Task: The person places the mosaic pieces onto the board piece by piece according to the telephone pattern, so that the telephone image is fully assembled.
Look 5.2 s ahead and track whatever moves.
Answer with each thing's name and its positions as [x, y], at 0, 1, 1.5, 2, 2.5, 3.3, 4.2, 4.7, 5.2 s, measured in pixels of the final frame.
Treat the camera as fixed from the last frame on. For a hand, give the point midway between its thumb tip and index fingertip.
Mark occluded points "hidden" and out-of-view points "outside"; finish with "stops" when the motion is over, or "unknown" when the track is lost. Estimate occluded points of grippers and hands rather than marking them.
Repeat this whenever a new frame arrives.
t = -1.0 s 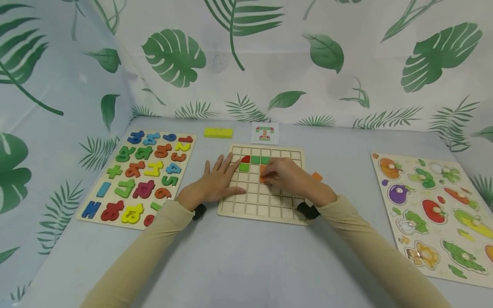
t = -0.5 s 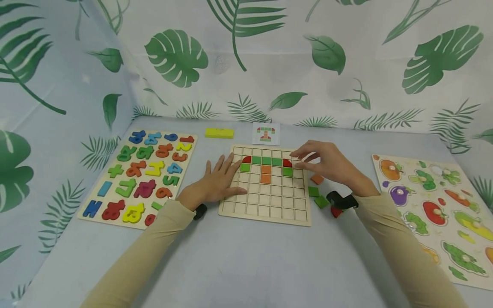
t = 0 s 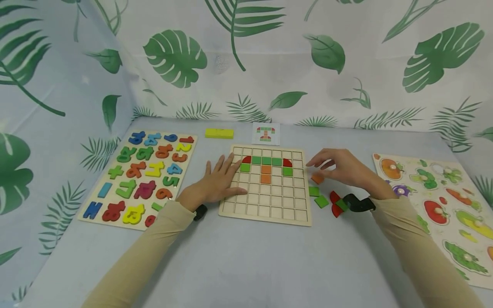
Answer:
orange square tile: [317, 179] [318, 179] [320, 178] [318, 176] [302, 167] [267, 185] [265, 188] stops
right hand: [319, 170] [322, 180] [325, 179] [324, 175] [309, 167] [274, 184] [272, 187] stops

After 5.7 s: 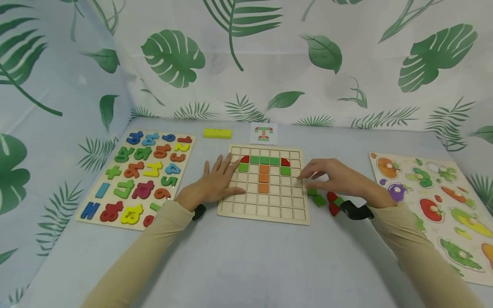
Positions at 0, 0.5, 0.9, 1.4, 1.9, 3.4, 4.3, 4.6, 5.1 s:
red quarter-circle tile: [332, 197] [332, 196] [327, 192] [329, 188] [317, 176] [274, 190] stops
right hand: [309, 185] [334, 196] [332, 193] [334, 192] [321, 182] [282, 188] [280, 187] [286, 187] [328, 196]

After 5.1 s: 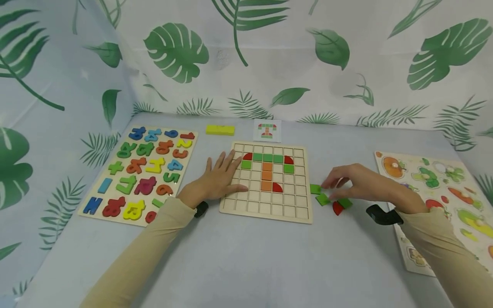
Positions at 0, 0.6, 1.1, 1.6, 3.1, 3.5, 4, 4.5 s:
red quarter-circle tile: [337, 208] [337, 207] [336, 202] [333, 198] [256, 181] [255, 184] stops
right hand: [332, 195] [342, 209] [340, 205] [339, 201] [265, 180] [263, 182] stops

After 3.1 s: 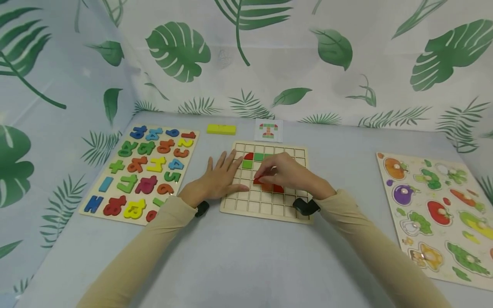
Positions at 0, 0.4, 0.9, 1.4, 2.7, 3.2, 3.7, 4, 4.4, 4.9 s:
green square tile: [316, 189] [316, 189] [316, 189] [316, 189] [316, 189] [316, 188] [319, 188] [324, 188] [323, 187] [298, 177]
right hand: [266, 181] [264, 182] [264, 185] [263, 186] [305, 179] [324, 189] [324, 190] [329, 190] [330, 189] [304, 178]

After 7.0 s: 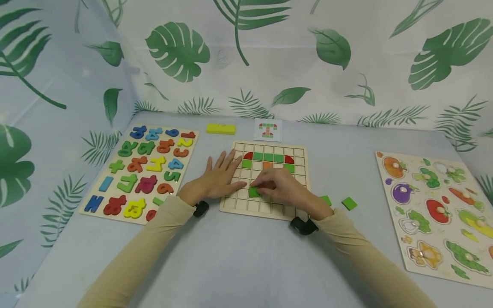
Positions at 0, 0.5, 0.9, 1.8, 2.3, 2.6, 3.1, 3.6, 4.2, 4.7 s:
green square tile: [326, 200] [326, 200] [326, 200] [326, 200] [323, 200] [325, 201] [324, 196] [305, 189] [268, 193] [266, 196]
right hand: [262, 190] [262, 193] [263, 195] [320, 192] [326, 203] [327, 203] [328, 199] [311, 190] [276, 192] [274, 194]

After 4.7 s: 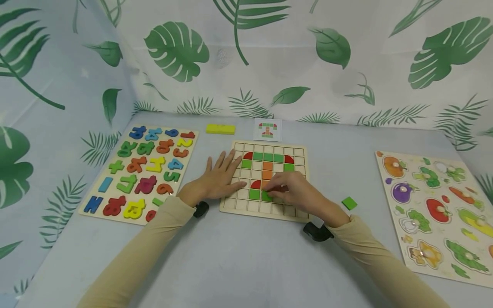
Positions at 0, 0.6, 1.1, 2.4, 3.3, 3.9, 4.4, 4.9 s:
green square tile: [349, 204] [349, 204] [349, 204] [349, 203] [347, 204] [298, 192] [280, 195] [278, 197]
right hand: [274, 194] [273, 195] [273, 195] [355, 205] [353, 206] [306, 193] [288, 193] [285, 196]

